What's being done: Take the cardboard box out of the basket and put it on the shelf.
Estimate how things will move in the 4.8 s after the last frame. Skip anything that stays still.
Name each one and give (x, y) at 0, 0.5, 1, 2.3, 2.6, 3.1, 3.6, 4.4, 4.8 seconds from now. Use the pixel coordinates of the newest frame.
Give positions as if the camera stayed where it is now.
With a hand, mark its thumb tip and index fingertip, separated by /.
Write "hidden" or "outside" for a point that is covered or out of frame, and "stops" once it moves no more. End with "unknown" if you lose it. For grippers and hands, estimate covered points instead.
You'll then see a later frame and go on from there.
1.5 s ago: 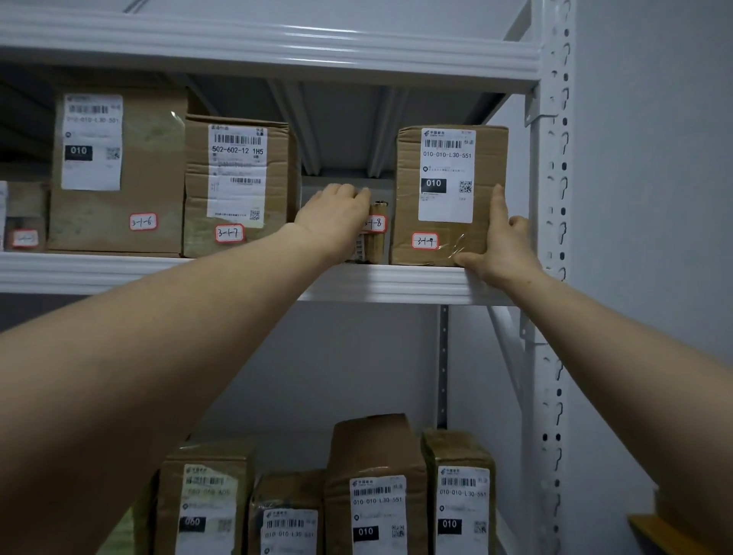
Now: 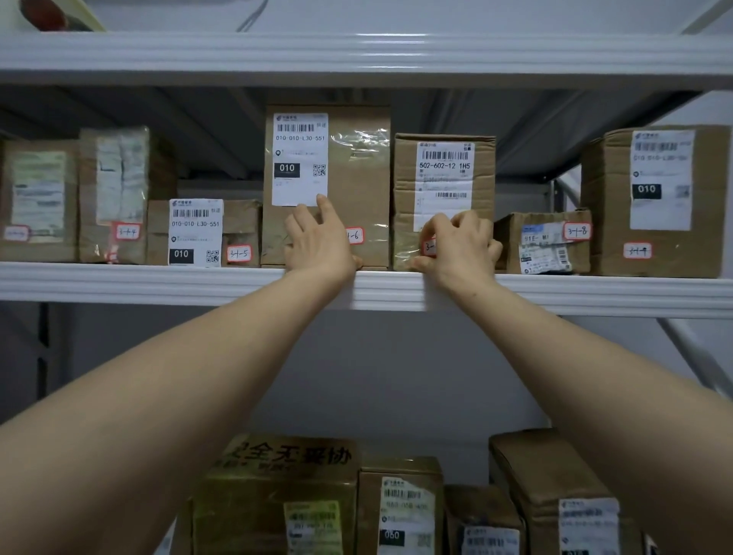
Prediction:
left hand: (359, 257)/(315, 190) (359, 255)/(307, 193) (190, 247)/(155, 206) (158, 244)/(108, 210) (142, 233)/(95, 203) outside outside outside outside
right hand: (411, 252)/(426, 238) (410, 241)/(422, 225) (245, 248)/(235, 227) (206, 250)/(211, 228) (188, 238)/(194, 219) (8, 231)/(3, 212) (21, 234)/(24, 218) outside outside

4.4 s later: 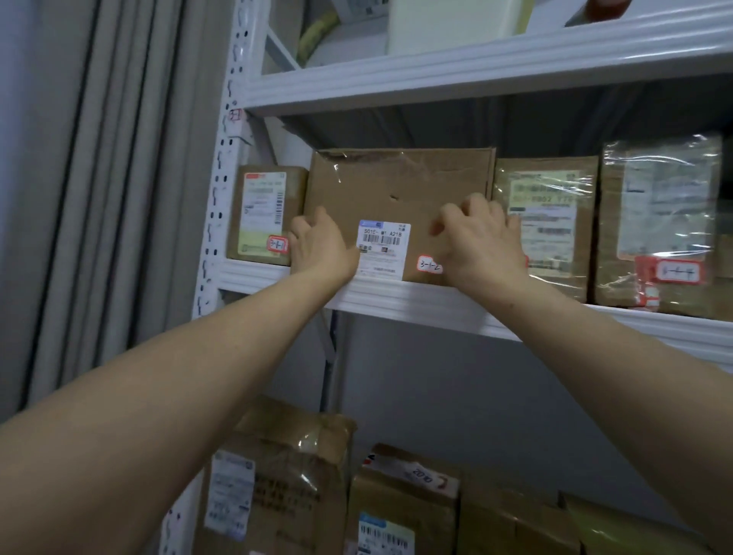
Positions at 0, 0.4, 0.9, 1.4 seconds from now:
left hand: (354, 243)/(319, 212) (246, 237)/(243, 220) (258, 239)/(254, 231) (252, 245)/(256, 226)
right hand: (445, 247)/(438, 221) (294, 254)/(291, 237) (263, 262)/(271, 251) (265, 265)/(270, 250)

